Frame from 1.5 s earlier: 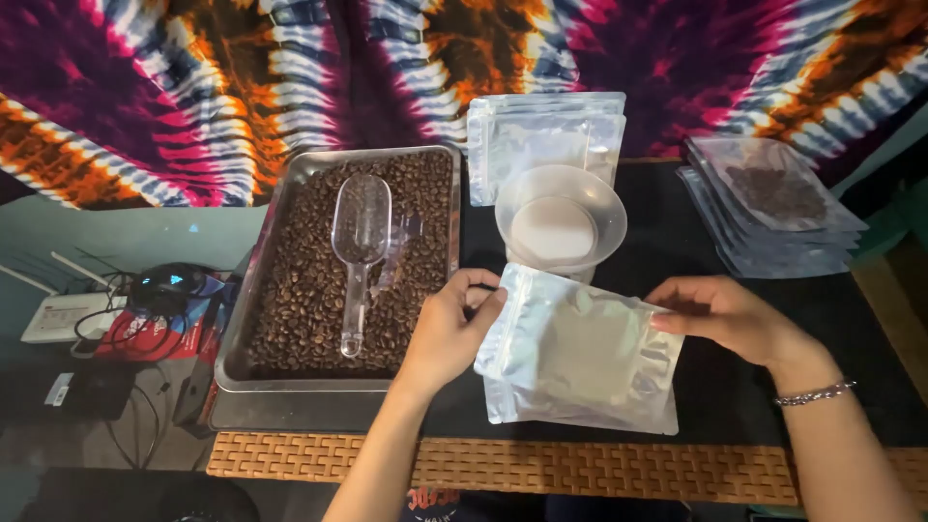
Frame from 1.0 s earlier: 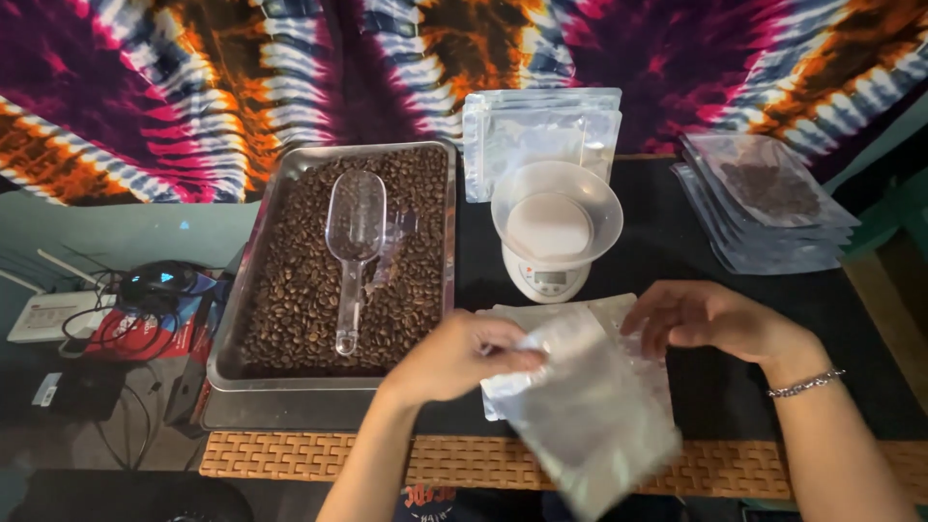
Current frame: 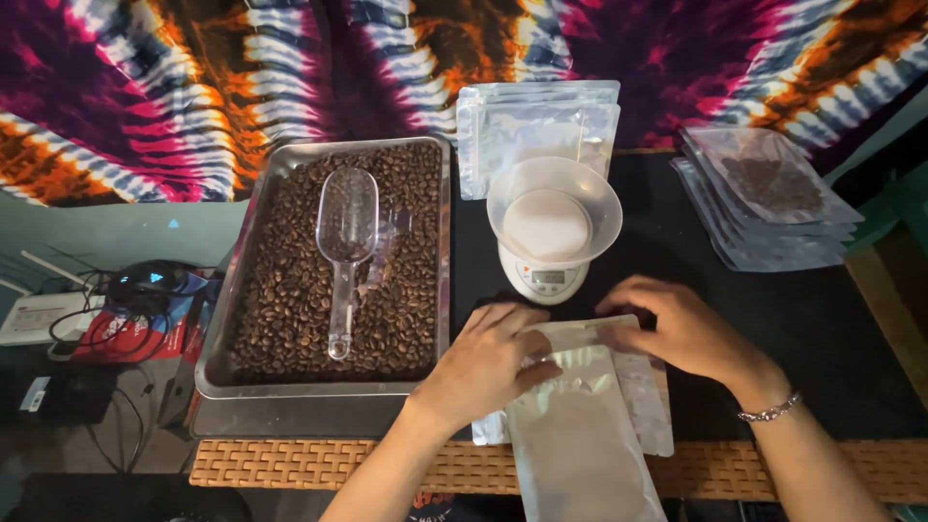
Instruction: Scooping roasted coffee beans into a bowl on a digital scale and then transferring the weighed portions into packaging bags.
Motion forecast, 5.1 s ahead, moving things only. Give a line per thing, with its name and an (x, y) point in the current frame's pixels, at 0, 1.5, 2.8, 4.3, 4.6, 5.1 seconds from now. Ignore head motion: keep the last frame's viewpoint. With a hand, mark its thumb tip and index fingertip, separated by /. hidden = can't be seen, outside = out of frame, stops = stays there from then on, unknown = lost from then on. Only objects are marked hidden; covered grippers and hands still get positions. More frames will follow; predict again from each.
silver zip pouch: (577, 432) (530, 401) (524, 394) (557, 363) stops
left hand: (558, 371)/(545, 353) (559, 344)/(551, 338) (549, 322)/(524, 333) (481, 343)/(485, 310) (485, 340)/(495, 320) (482, 340)/(495, 301)
right hand: (601, 335)/(597, 306) (597, 356)/(606, 349) (590, 325)/(587, 319) (661, 339)/(607, 313) (609, 378)/(589, 345) (619, 379)/(594, 330)

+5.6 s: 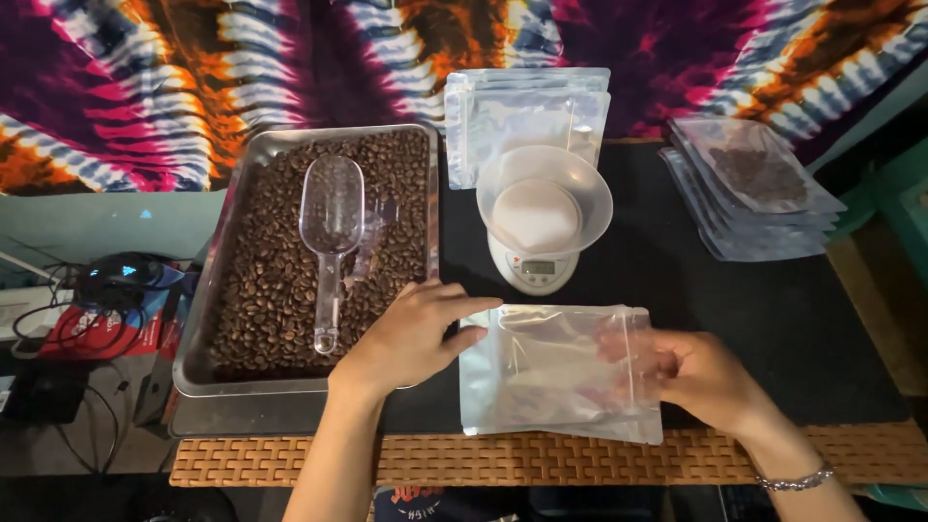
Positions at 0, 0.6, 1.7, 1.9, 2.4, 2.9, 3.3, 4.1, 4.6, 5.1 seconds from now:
clear plastic scoop: (331, 231) (331, 231) (324, 232) (319, 245) (302, 366) (365, 270) (377, 213) (362, 213) (349, 232) (374, 222)
left hand: (481, 332)/(503, 304) (477, 322)/(502, 299) (319, 288)/(291, 282) (297, 290)/(276, 299) (253, 430)/(252, 396) (338, 320)/(338, 320) (363, 257)/(356, 224) (363, 261)/(352, 277) (346, 298)/(329, 311) (351, 298)/(335, 288)
right hand: (617, 390)/(601, 341) (629, 371)/(648, 372) (657, 278)/(656, 267) (660, 277)/(658, 264) (659, 277)/(658, 267) (661, 277)/(661, 264) stops

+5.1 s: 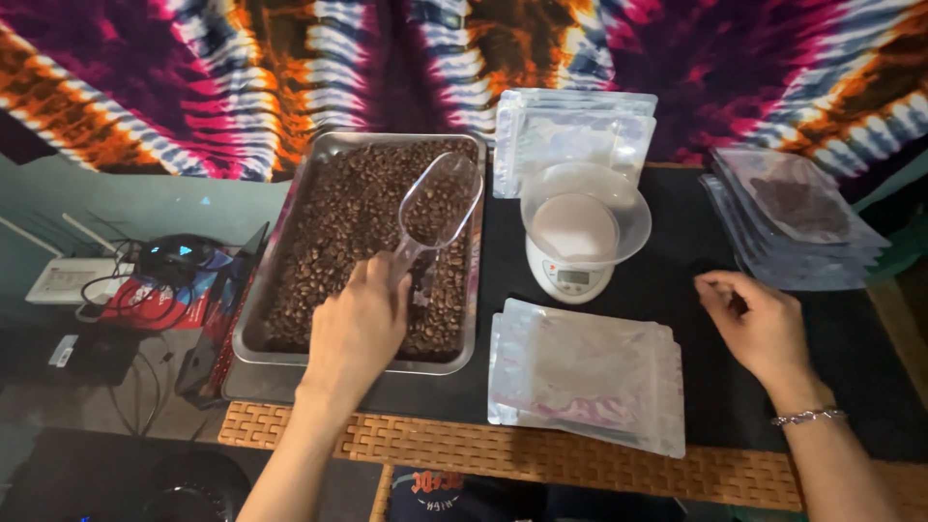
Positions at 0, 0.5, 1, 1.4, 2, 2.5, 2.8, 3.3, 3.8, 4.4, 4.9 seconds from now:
clear plastic scoop: (432, 216) (498, 186) (540, 179) (551, 187) (551, 191) (559, 200) (561, 200) (516, 107) (434, 145) (430, 146) (413, 141)
left hand: (406, 282)/(391, 272) (482, 244)/(455, 229) (508, 227)/(490, 200) (518, 231)/(504, 202) (520, 233)/(508, 208) (514, 220)/(520, 200) (509, 224)/(534, 200) (480, 188)/(466, 171) (415, 195)/(402, 196) (412, 198)/(392, 196) (400, 197)/(377, 181)
right hand: (702, 291)/(704, 282) (704, 292)/(704, 281) (704, 291)/(707, 278) (706, 291)/(706, 279) (702, 292)/(704, 280) (703, 292)/(703, 278) (703, 292)/(703, 278) (700, 292)/(700, 280) (691, 263)/(687, 240) (641, 218)/(640, 198) (683, 239)/(677, 226)

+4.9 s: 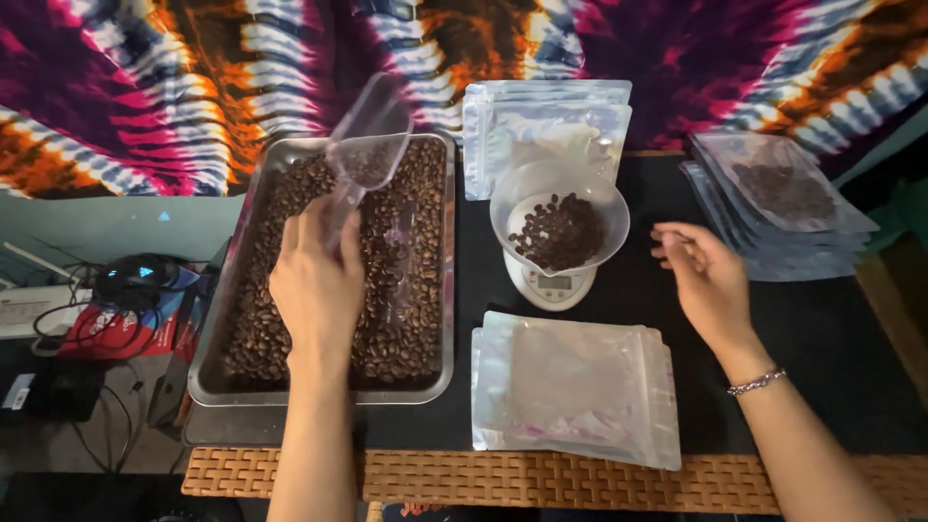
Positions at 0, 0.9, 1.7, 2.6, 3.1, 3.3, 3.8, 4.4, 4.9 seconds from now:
clear plastic scoop: (364, 155) (348, 229) (386, 220) (374, 230) (481, 192) (497, 181) (518, 197) (363, 165) (331, 189)
left hand: (355, 218)/(328, 202) (338, 247)/(324, 238) (375, 246)/(372, 247) (355, 282)/(348, 253) (457, 254)/(453, 220) (470, 244)/(467, 212) (466, 242)/(491, 221) (342, 219)/(351, 237) (328, 235)/(312, 253)
right hand: (666, 239)/(658, 225) (684, 233)/(673, 226) stops

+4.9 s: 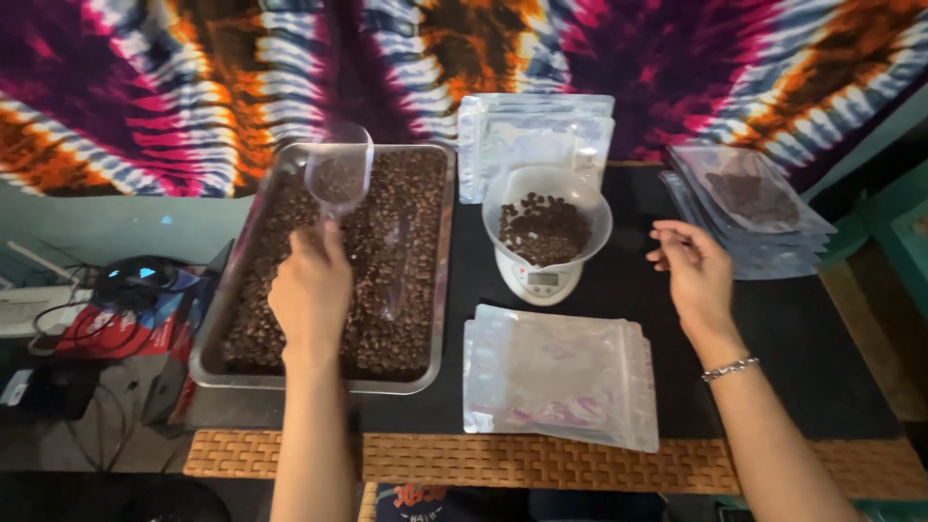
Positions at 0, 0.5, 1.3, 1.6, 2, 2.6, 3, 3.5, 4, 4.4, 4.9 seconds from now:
clear plastic scoop: (336, 186) (346, 209) (362, 210) stops
left hand: (332, 229)/(315, 246) (344, 238)/(304, 232) (389, 267)/(405, 268) (389, 266)/(404, 265) (444, 228)/(446, 221) (517, 181)/(532, 166) (460, 190)/(437, 200) (447, 211)/(419, 245) (415, 272)/(420, 260) stops

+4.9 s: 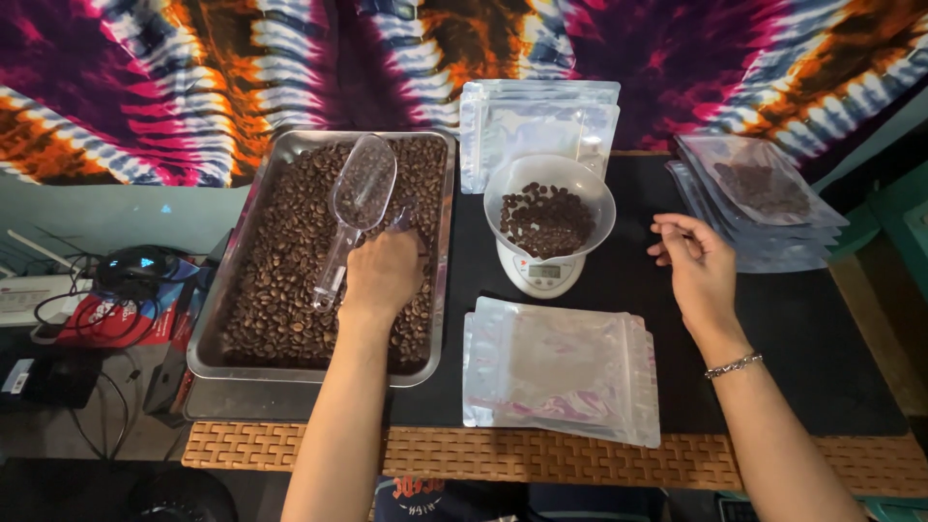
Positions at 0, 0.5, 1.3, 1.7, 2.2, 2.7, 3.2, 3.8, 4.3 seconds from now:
silver zip pouch: (560, 365) (560, 365) (560, 365) (560, 365) (560, 365) (560, 365) (560, 365) (561, 364) (564, 406)
left hand: (411, 262)/(413, 257) (484, 215)/(482, 204) (480, 189)/(487, 178) (443, 199)/(423, 222) (488, 244)/(487, 214) (486, 241)/(475, 199) (527, 331)/(501, 309) (487, 320)/(490, 312) (535, 323)/(546, 307)
right hand: (666, 228)/(655, 218) (663, 228)/(654, 221) (663, 227)/(653, 219) (664, 229)/(654, 220) (608, 251)/(611, 211) (621, 245)/(632, 202) (629, 333)/(617, 308) (636, 324)/(633, 317) (570, 354)/(556, 329)

